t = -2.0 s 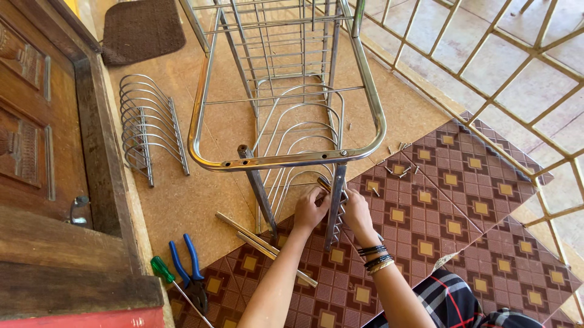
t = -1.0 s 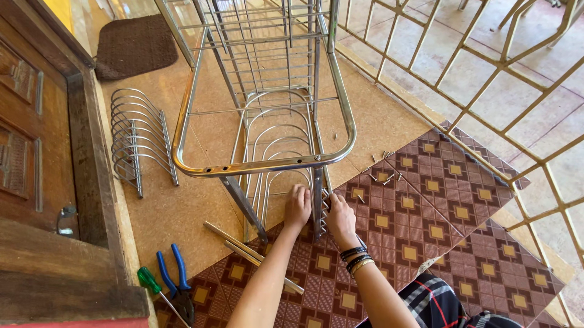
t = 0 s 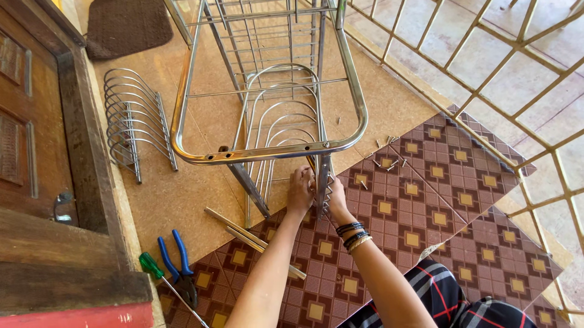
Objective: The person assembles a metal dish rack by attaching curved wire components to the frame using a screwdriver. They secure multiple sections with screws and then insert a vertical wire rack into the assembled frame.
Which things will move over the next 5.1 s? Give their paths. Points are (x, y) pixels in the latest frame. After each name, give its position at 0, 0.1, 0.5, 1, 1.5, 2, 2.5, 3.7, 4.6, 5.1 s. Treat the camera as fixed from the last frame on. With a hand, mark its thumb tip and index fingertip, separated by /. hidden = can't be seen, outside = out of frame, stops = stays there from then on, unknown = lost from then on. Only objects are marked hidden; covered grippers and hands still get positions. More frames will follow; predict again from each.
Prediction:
brown-handled screwdriver: hidden hidden hidden hidden hidden hidden hidden (452, 44) (388, 48) (385, 50)
left hand: (313, 183)/(311, 169) (310, 184)/(309, 168) (308, 184)/(309, 168) (297, 186)/(297, 176) (338, 179)/(305, 148) (316, 137)/(349, 143) (316, 140)/(340, 147) (315, 146)/(335, 141) (315, 145)/(335, 155) (317, 146)/(343, 142)
right hand: (328, 174)/(318, 175) (326, 170)/(317, 173) (324, 167)/(319, 172) (325, 170)/(316, 177) (322, 172)/(311, 173) (321, 167)/(316, 165) (327, 182)/(329, 173) (454, 47)/outside (407, 49)/outside (402, 51)/outside

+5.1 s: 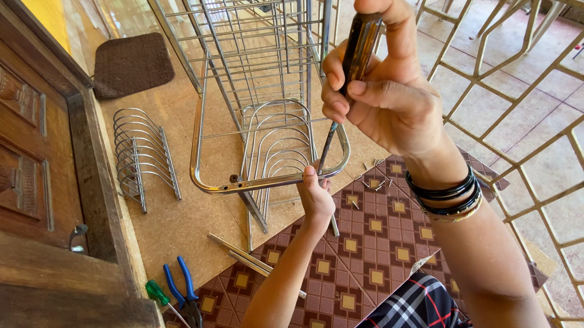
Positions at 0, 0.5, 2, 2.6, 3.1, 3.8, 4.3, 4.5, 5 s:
chrome dish rack frame: (266, 113) (266, 112) (266, 105) (266, 105) (265, 106) (267, 106) (266, 101) stops
brown-handled screwdriver: (345, 91) (339, 98) (311, 96) (307, 100) (308, 104) (308, 103) (331, 88) (331, 97) (323, 98)
left hand: (305, 166)/(330, 162) (305, 167)/(327, 169) (303, 165)/(319, 174) (303, 166)/(323, 167) (303, 166)/(322, 169) (304, 167)/(324, 169) (306, 165)/(322, 173) (306, 165)/(322, 175) (303, 163)/(316, 178)
right hand: (357, 92)/outside (365, 63)/(359, 24) (306, 54)/(291, 26) (294, 71)/(281, 40) (301, 70)/(284, 41) (301, 71)/(290, 36) (352, 19)/outside (345, 55)/(326, 22) (330, 54)/(327, 28)

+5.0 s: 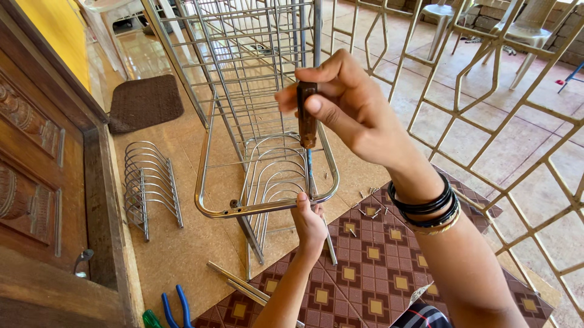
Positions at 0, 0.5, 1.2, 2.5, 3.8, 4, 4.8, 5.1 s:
brown-handled screwdriver: (308, 139) (302, 146) (315, 138) (410, 179) (311, 140) (308, 139) (287, 139) (290, 136)
left hand: (299, 191)/(313, 205) (300, 192)/(314, 205) (296, 196)/(315, 206) (276, 183)/(296, 199) (284, 187)/(302, 201) stops
right hand: (312, 104)/(309, 83) (289, 118)/(286, 87) (313, 100)/(314, 76) (450, 126)/(452, 120) (316, 100)/(317, 73) (311, 101)/(312, 74) (281, 105)/(272, 83) (277, 99)/(277, 80)

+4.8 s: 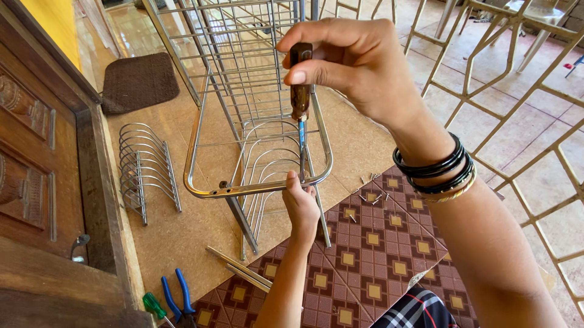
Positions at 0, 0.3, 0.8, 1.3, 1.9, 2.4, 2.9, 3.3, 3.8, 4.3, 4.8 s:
chrome dish rack frame: (255, 117) (256, 117) (256, 116) (254, 117) (257, 116) (257, 116) (257, 116) (257, 116) (266, 121) (275, 126) (276, 129)
brown-handled screwdriver: (300, 111) (304, 109) (338, 109) (417, 174) (355, 222) (341, 239) stops
small metal screw: hidden hidden hidden hidden hidden hidden hidden (370, 204) (352, 203) (322, 203) (267, 202)
left hand: (288, 173)/(306, 186) (288, 173)/(308, 185) (288, 171)/(306, 190) (289, 201)/(297, 179) (349, 251)/(353, 244) (356, 245)/(350, 235) (355, 259)/(356, 253) (224, 227)/(211, 222) (218, 199)/(174, 174) (249, 213)/(199, 184) (255, 219)/(201, 187)
right hand: (294, 74)/(285, 49) (290, 68)/(290, 46) (333, 50)/(340, 36) (447, 174)/(444, 180) (359, 233)/(365, 234) (353, 214)/(358, 209) (358, 213)/(360, 212) (369, 205)/(371, 205) (296, 196)/(292, 191) (326, 180)/(322, 180) (276, 202)/(278, 195)

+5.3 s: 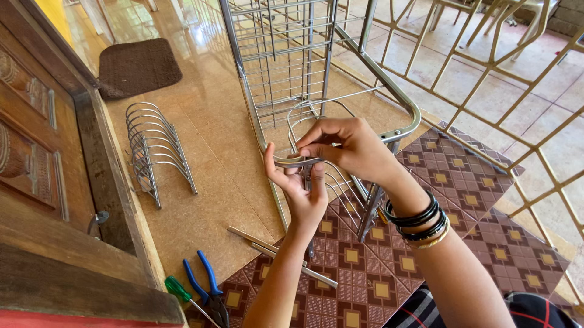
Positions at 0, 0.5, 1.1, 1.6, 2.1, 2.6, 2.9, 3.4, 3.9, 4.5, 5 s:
left hand: (318, 163)/(269, 144) (317, 167)/(274, 153) (312, 169)/(266, 154) (311, 169)/(305, 153) (310, 166)/(300, 159) (313, 168)/(302, 158) (310, 168)/(301, 156) (315, 169)/(300, 152) (311, 168)/(299, 155) (313, 169)/(297, 152) (313, 166)/(309, 150)
right hand: (306, 152)/(300, 147) (308, 148)/(302, 145) (308, 150)/(304, 147) (307, 150)/(305, 148) (305, 155)/(305, 151) (300, 159)/(314, 153) (303, 155)/(312, 151) (285, 158)/(316, 157) (303, 155)/(309, 149) (292, 159)/(317, 159) (302, 156)/(309, 150)

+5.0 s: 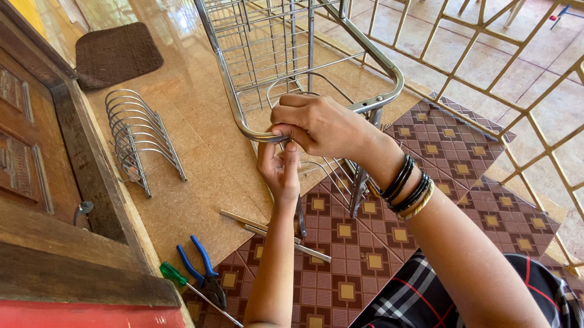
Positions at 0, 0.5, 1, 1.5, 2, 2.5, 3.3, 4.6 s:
chrome dish rack frame: (294, 76) (287, 73) (295, 74) (302, 75) (294, 74) (295, 62) (308, 49) (293, 58)
brown-handled screwdriver: (372, 187) hidden hidden hidden (368, 175) (372, 177) (379, 175) outside
left hand: (291, 144)/(287, 129) (276, 167)/(291, 159) (290, 165)/(302, 168) (297, 159)/(305, 162) (300, 152)/(304, 154) (301, 156)/(299, 147) (306, 108)/(302, 109) (308, 127)/(302, 116)
right hand: (274, 133)/(282, 127) (339, 119)/(352, 110) (347, 173)/(351, 154) (352, 176)/(358, 158) (378, 190)/(380, 179) (377, 186)/(382, 178) (383, 181)/(388, 175) outside

